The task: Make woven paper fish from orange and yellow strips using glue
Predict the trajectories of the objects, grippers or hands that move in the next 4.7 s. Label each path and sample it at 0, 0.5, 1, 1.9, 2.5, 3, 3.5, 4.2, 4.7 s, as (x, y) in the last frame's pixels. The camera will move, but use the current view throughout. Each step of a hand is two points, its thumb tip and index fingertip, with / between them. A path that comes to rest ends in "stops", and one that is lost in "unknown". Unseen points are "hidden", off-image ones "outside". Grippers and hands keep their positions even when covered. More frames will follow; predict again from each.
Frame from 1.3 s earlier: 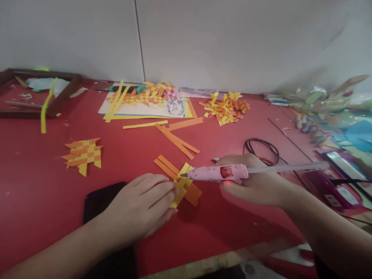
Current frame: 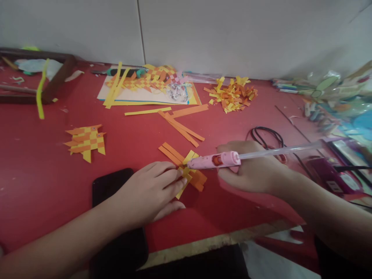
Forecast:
pink hot glue gun: (214, 161) (212, 160) (216, 163) (219, 166) (222, 169) (223, 174) (239, 136) stops
left hand: (184, 204)/(187, 181) (183, 205)/(187, 181) (183, 204)/(187, 181) (184, 208)/(186, 181) (184, 209)/(186, 182) (183, 209)/(186, 182) (185, 206)/(184, 183) (188, 209)/(178, 184) (187, 209)/(184, 181)
right hand: (226, 164)/(235, 168) (225, 163)/(234, 167) (226, 167)/(235, 171) (230, 169)/(239, 172) (233, 172)/(244, 176) (231, 175)/(241, 176) (258, 135)/(243, 132) (195, 185)/(190, 178) (195, 174)/(196, 173)

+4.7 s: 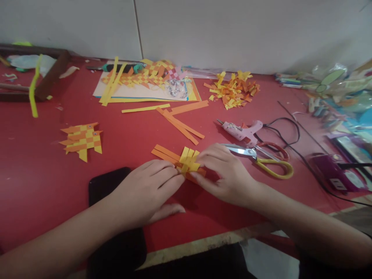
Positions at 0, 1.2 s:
partly woven orange and yellow paper strips: (186, 164) (187, 172)
left hand: (186, 208)/(183, 180) (186, 223)/(181, 186)
right hand: (194, 172)/(196, 172) (181, 157)/(165, 151)

